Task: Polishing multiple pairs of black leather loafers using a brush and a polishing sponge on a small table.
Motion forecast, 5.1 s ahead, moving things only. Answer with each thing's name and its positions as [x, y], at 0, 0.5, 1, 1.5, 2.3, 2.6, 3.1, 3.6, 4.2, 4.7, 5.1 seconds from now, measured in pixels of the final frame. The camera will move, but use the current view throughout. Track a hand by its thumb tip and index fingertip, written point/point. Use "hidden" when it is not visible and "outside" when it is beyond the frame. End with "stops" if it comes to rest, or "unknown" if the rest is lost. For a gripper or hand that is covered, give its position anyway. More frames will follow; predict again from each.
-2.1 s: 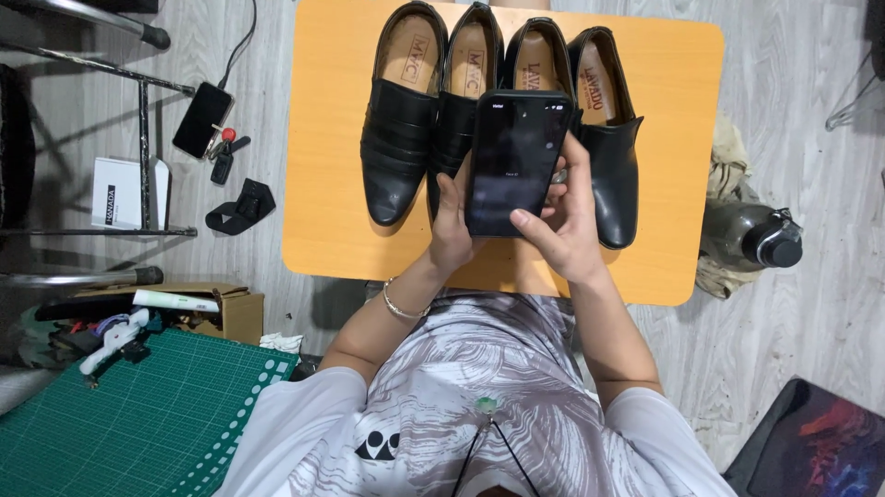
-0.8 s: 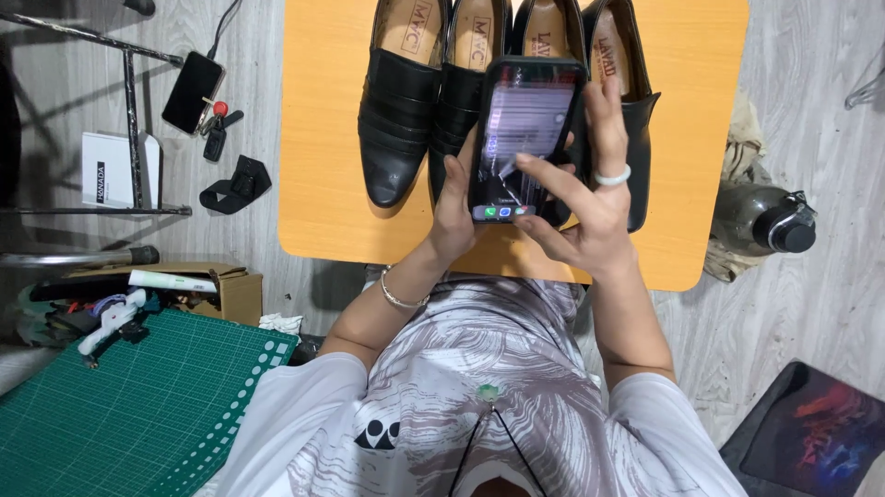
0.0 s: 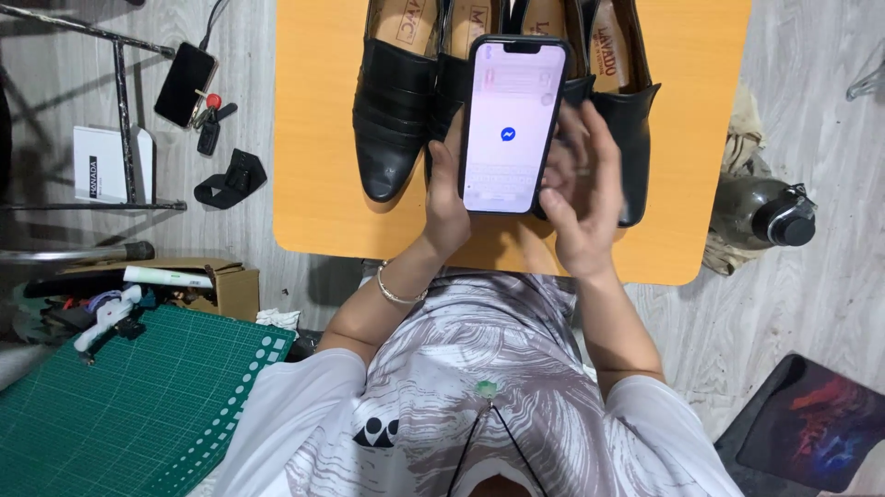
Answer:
black-cased smartphone: [512, 126] [518, 124] [525, 133] [524, 131] [531, 128] stops
left hand: [429, 146]/[469, 97] [457, 166]/[468, 79] [491, 188]/[471, 92] [496, 186]/[467, 90] [515, 198]/[475, 89] [510, 203]/[478, 89] [506, 182]/[472, 89] [512, 186]/[479, 92] [501, 189]/[483, 90] stops
right hand: [546, 196]/[595, 112] [530, 197]/[553, 106] [523, 190]/[556, 116] [514, 193]/[557, 117] [544, 194]/[560, 114] [527, 200]/[562, 117] [523, 204]/[560, 117] [539, 187]/[568, 115] [533, 204]/[565, 120] [539, 204]/[564, 121] [525, 210]/[565, 120]

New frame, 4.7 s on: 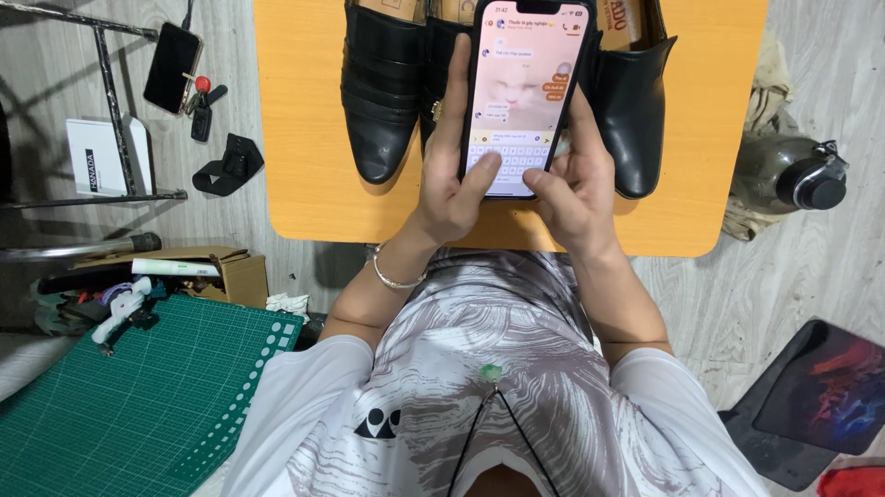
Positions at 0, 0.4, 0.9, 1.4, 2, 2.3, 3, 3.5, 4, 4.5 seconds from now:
black-cased smartphone: [527, 97] [526, 99] [529, 99] [531, 100] [539, 110] [502, 115] [491, 131] [483, 125] [243, 147] [3, 34]
left hand: [498, 160]/[461, 56] [497, 167]/[461, 55] [497, 167]/[461, 55] [500, 168]/[468, 58] [502, 168]/[478, 59] [420, 105]/[474, 55] [412, 121]/[452, 58] [400, 120]/[437, 41] [159, 147]/[260, 85] [35, 45]/outside
right hand: [535, 180]/[561, 85] [521, 187]/[561, 85] [521, 187]/[564, 86] [535, 160]/[568, 83] [566, 154]/[565, 92] [480, 225]/[542, 99] [530, 187]/[529, 99] [521, 174]/[533, 95] [345, 174]/[318, 125] [149, 373]/[269, 373]

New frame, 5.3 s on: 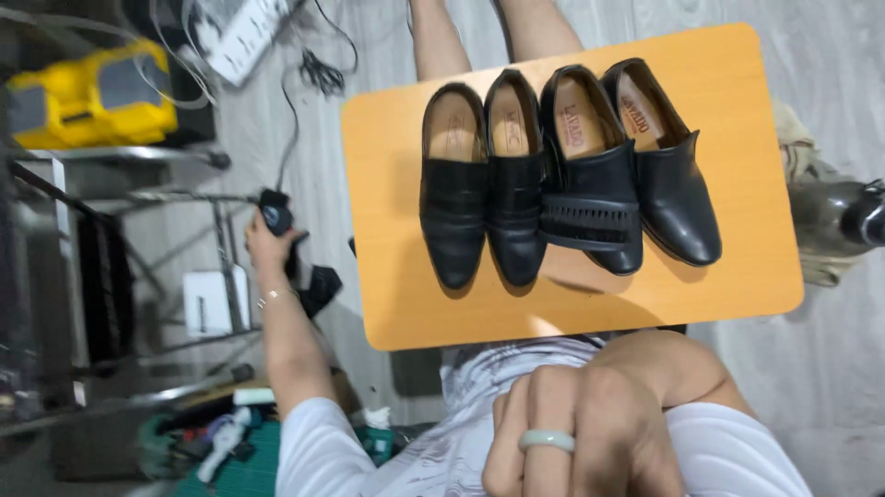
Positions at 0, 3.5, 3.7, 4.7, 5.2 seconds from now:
black-cased smartphone: [277, 213] [216, 336] stops
right hand: outside outside/[872, 399] [854, 456]/[855, 431] [480, 415]/[462, 418] [348, 346]/[306, 344]

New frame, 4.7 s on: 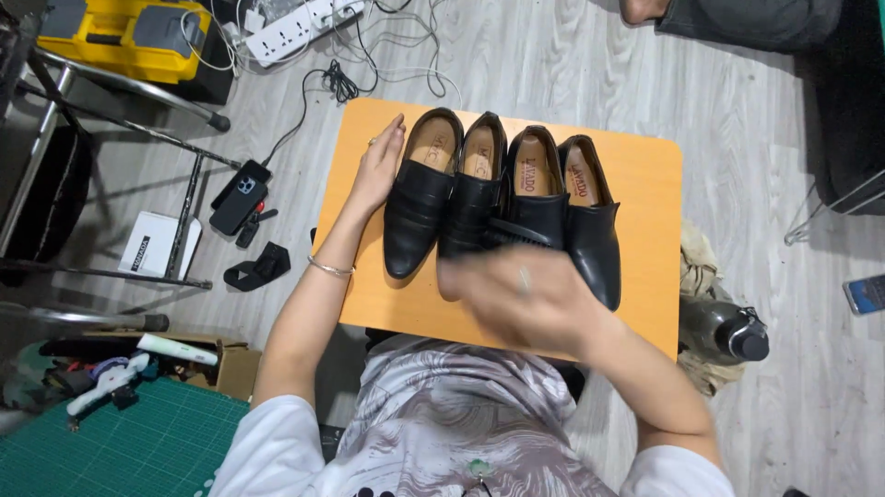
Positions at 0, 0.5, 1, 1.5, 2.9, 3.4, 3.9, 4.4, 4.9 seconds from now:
black oval shoe brush: [526, 233] [526, 233] [526, 233] [497, 223] [390, 191] [405, 200] [405, 224] [419, 230] [433, 233]
black oval shoe brush: [515, 253] [515, 253] [515, 253] [525, 250] [626, 227] [624, 232] [621, 253] [597, 263] [549, 255]
left hand: [399, 133]/[401, 118] [478, 89]/[472, 69] [529, 141]/[530, 129] [501, 255]/[514, 215] [414, 197]/[384, 184] [427, 208]/[399, 185] [413, 233]/[400, 192] [432, 247]/[431, 209] [432, 250]/[442, 210]
right hand: [464, 298]/[452, 285] [343, 270]/[311, 251] [492, 182]/[489, 128] [502, 267]/[524, 220] [602, 233]/[635, 199] [595, 238]/[632, 198] [609, 258]/[622, 219] [586, 274]/[598, 234] [544, 267]/[545, 232]

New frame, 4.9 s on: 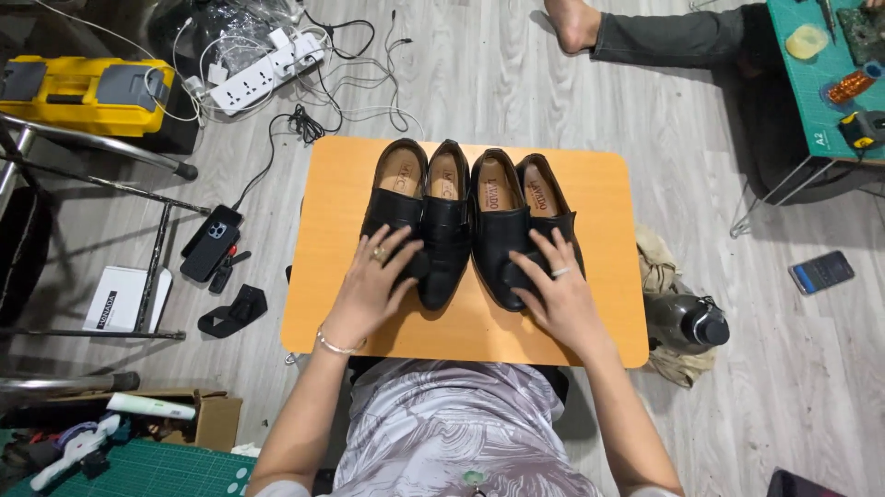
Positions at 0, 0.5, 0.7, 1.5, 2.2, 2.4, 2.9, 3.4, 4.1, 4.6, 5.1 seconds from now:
black oval shoe brush: [408, 265] [309, 247] [406, 261] [398, 256] [397, 257] [377, 253] [402, 251] [315, 244] [338, 243] [386, 249] [407, 237]
black oval shoe brush: [523, 276] [607, 268] [525, 268] [522, 271] [556, 275] [560, 279] [528, 260] [645, 276] [583, 256] [573, 237] [556, 243]
left hand: [408, 279]/[415, 239] [327, 260]/[311, 229] [412, 274]/[410, 234] [400, 271]/[399, 231] [409, 274]/[401, 235] [391, 269]/[381, 231] [409, 268]/[401, 230] [333, 258]/[321, 222] [355, 258]/[343, 220] [400, 263]/[400, 227] [423, 257]/[428, 223]
right hand: [519, 287]/[517, 253] [590, 281]/[608, 246] [517, 283]/[517, 247] [511, 286]/[517, 246] [547, 289]/[559, 250] [552, 295]/[563, 257] [524, 280]/[534, 240] [621, 281]/[646, 253] [571, 271]/[589, 234] [562, 256]/[569, 215] [537, 262]/[547, 224]

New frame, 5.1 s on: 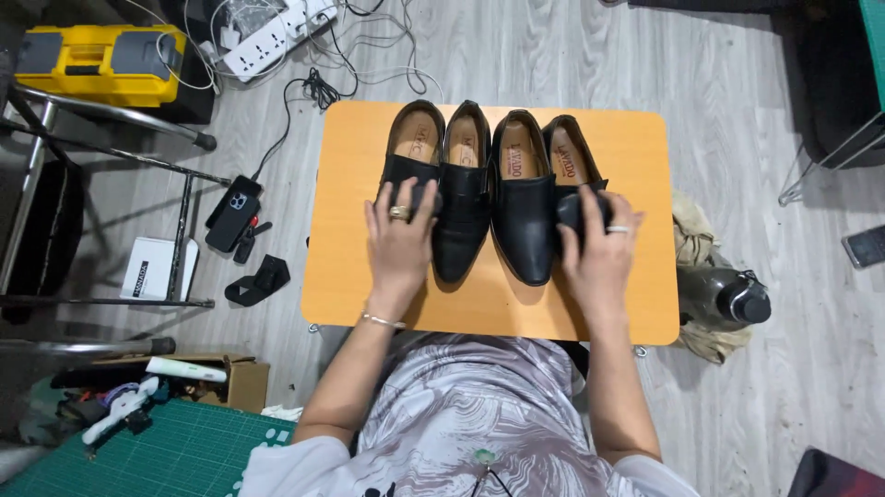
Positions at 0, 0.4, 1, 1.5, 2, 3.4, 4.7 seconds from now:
black oval shoe brush: [422, 203] [444, 221] [461, 225] [421, 216] [451, 230] [392, 210] [385, 208]
black oval shoe brush: [579, 213] [528, 230] [518, 243] [578, 224] [536, 234] [601, 237] [591, 239]
left hand: [438, 223]/[443, 187] [451, 235]/[464, 204] [470, 247]/[481, 211] [439, 237]/[449, 210] [455, 249]/[464, 218] [408, 222]/[401, 186] [402, 224]/[393, 186]
right hand: [556, 231]/[570, 191] [527, 244]/[529, 207] [522, 257]/[518, 218] [559, 245]/[566, 206] [531, 248]/[535, 208] [574, 245]/[584, 233] [573, 243]/[586, 212]

